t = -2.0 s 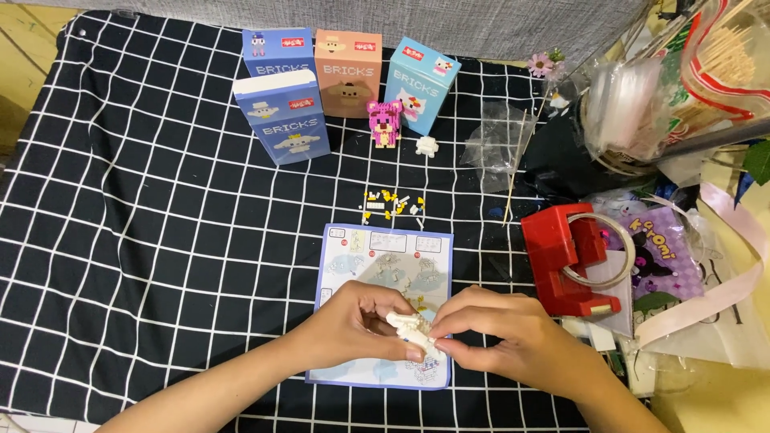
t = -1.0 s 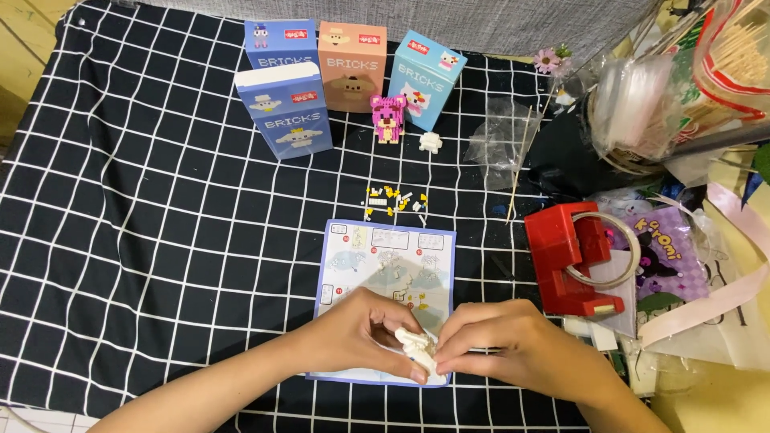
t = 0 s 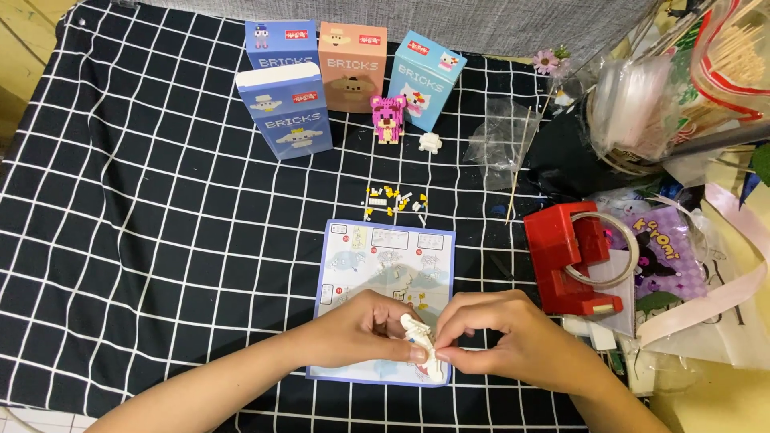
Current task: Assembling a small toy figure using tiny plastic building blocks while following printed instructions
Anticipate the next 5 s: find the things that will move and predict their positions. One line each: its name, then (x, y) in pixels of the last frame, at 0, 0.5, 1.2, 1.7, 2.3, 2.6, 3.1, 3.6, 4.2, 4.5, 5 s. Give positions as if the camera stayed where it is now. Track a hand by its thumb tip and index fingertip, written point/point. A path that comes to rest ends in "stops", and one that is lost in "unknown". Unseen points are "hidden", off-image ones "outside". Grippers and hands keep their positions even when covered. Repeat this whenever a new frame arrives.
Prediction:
white brick figure head with blue eyes: (423, 345) (422, 337) (420, 328) (420, 321) (418, 322) (418, 318) (415, 312) (420, 326) (419, 320) (418, 312) (415, 304)
left hand: (423, 361)/(430, 355) (423, 353)/(433, 348) (422, 340)/(429, 339) (423, 340)/(435, 329) (425, 344)/(436, 331) (424, 339)/(434, 325) (422, 335)/(431, 319) (424, 350)/(436, 333) (423, 335)/(429, 332) (421, 321)/(429, 319) (418, 315)/(418, 310)
right hand: (438, 357)/(436, 355) (442, 350)/(431, 343) (446, 349)/(434, 334) (442, 343)/(431, 326) (438, 344)/(423, 331) (437, 341)/(425, 326) (444, 338)/(431, 322) (445, 349)/(431, 336) (447, 334)/(433, 328) (445, 328)/(429, 316) (423, 334)/(427, 300)

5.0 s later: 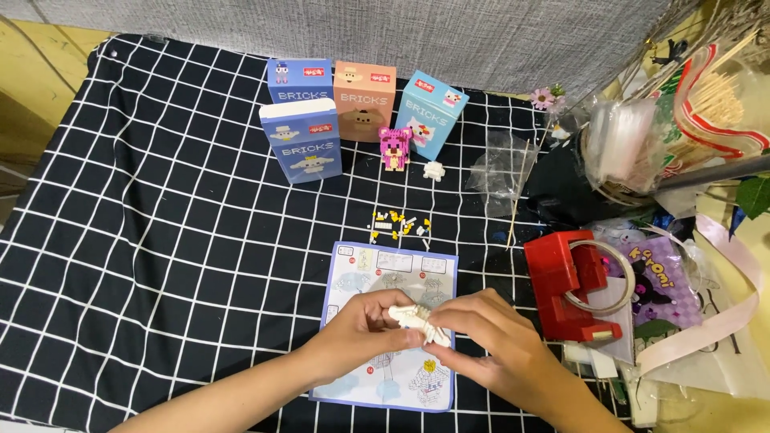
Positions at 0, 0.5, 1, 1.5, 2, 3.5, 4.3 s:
white brick figure head with blue eyes: (420, 325) (420, 342) (416, 347) (418, 344) (417, 343) (424, 337) (418, 346)
left hand: (423, 336)/(422, 331) (422, 369)/(428, 327) (415, 371)/(424, 338) (414, 364)/(425, 328) (418, 364)/(425, 328) (416, 353)/(407, 357) (423, 368)/(418, 328)
right hand: (428, 355)/(432, 320) (432, 365)/(436, 331) (429, 372)/(429, 337) (432, 366)/(431, 333) (435, 364)/(431, 334) (428, 352)/(428, 326) (441, 356)/(442, 340)

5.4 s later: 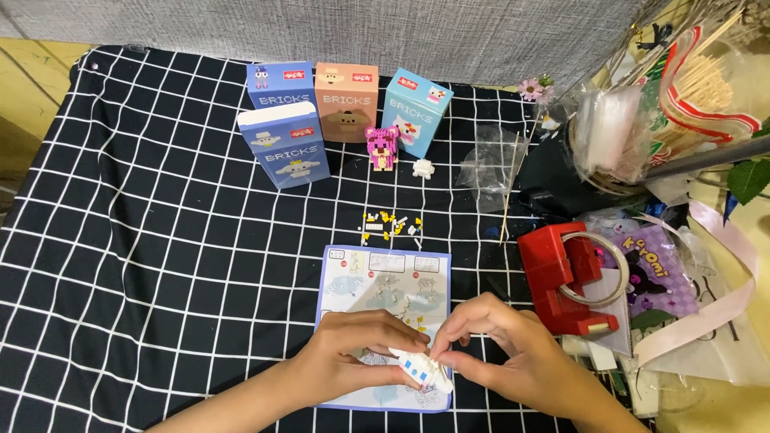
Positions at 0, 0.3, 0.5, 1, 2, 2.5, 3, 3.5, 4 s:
left hand: (413, 388)/(422, 350) (414, 387)/(421, 348) (414, 389)/(422, 351) (416, 388)/(422, 349) (417, 383)/(423, 346) (414, 383)/(423, 344) (415, 386)/(424, 346) (407, 380)/(422, 366) (413, 392)/(422, 363)
right hand: (442, 363)/(440, 333) (443, 367)/(444, 325) (443, 366)/(445, 325) (443, 364)/(445, 325) (440, 355)/(439, 316) (438, 355)/(453, 322) (437, 355)/(449, 324) (440, 388)/(439, 363) (442, 378)/(446, 351)

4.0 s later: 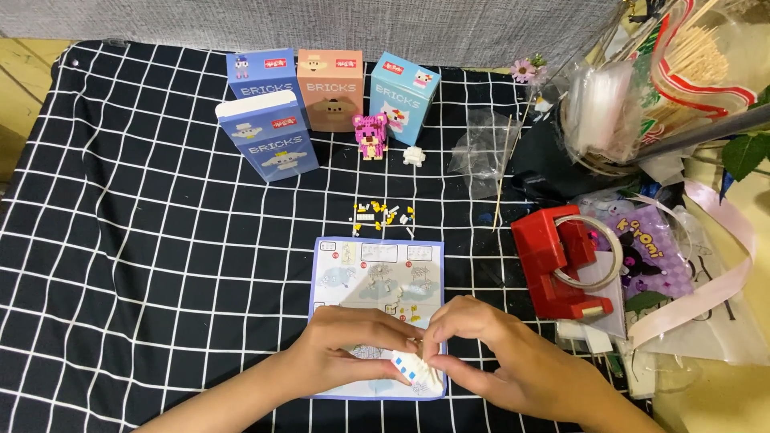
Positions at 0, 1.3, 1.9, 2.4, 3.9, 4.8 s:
right hand: (432, 367)/(434, 340) (429, 360)/(448, 312) (435, 363)/(434, 324) (435, 362)/(441, 325) (440, 371)/(444, 327) (431, 370)/(431, 315)

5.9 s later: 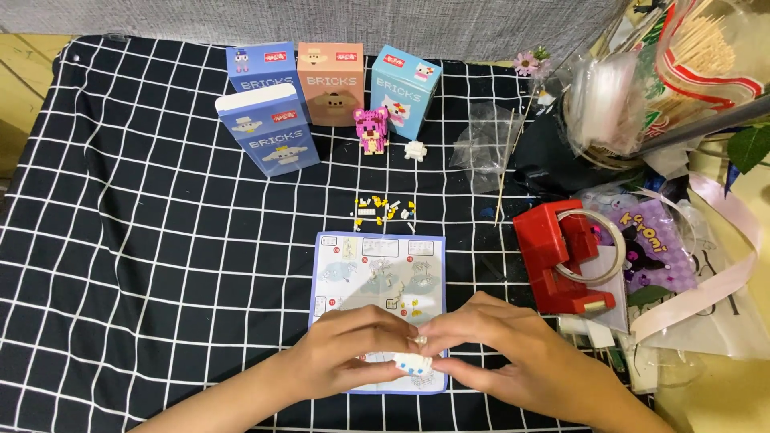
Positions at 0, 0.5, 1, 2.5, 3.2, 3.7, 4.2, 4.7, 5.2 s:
white brick figure head with blue eyes: (414, 360) (408, 327) (398, 302) (403, 298) (393, 278) (379, 269) (389, 290) (389, 301) (388, 300)
left hand: (404, 371)/(411, 348) (408, 345)/(417, 317) (404, 321)/(406, 296) (375, 306)/(406, 297) (387, 295)/(392, 281) (387, 295)/(380, 278) (394, 317)/(387, 272) (400, 327)/(392, 296) (398, 322)/(392, 295)
right hand: (433, 375)/(427, 335) (426, 326)/(424, 321) (419, 301)/(405, 264) (409, 311)/(413, 305) (427, 285)/(420, 270) (415, 297)/(415, 291) (426, 308)/(417, 296) (420, 311)/(408, 296) (420, 308)/(402, 300)

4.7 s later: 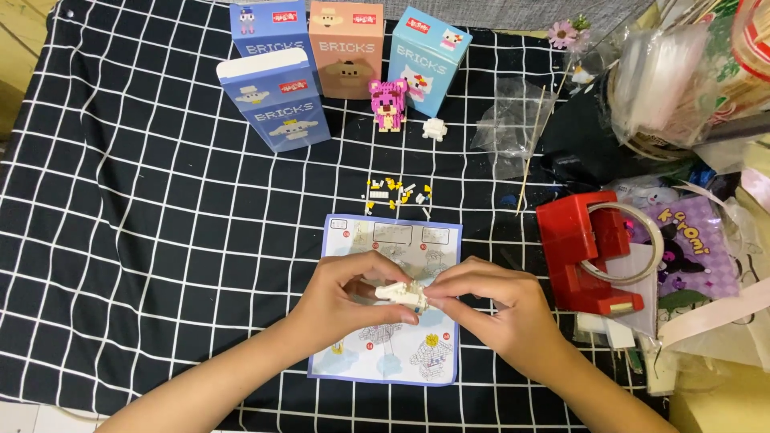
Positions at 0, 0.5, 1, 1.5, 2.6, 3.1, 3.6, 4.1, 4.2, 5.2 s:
white brick figure head with blue eyes: (403, 295) (402, 293) (408, 304) stops
left hand: (414, 323)/(406, 289) (411, 317)/(406, 288) (414, 328)/(416, 297) (413, 316)/(420, 293) (414, 304)/(424, 286) (414, 306)/(426, 284) (417, 321)/(429, 300) (415, 316)/(425, 296) (413, 317)/(424, 295) (416, 333)/(412, 300)
right hand: (436, 307)/(423, 291) (436, 304)/(417, 295) (432, 311)/(432, 301) (434, 315)/(431, 273) (423, 317)/(423, 292) (434, 315)/(428, 286) (431, 324)/(431, 281) (431, 323)/(433, 287) (431, 325)/(429, 297) (416, 332)/(426, 306)

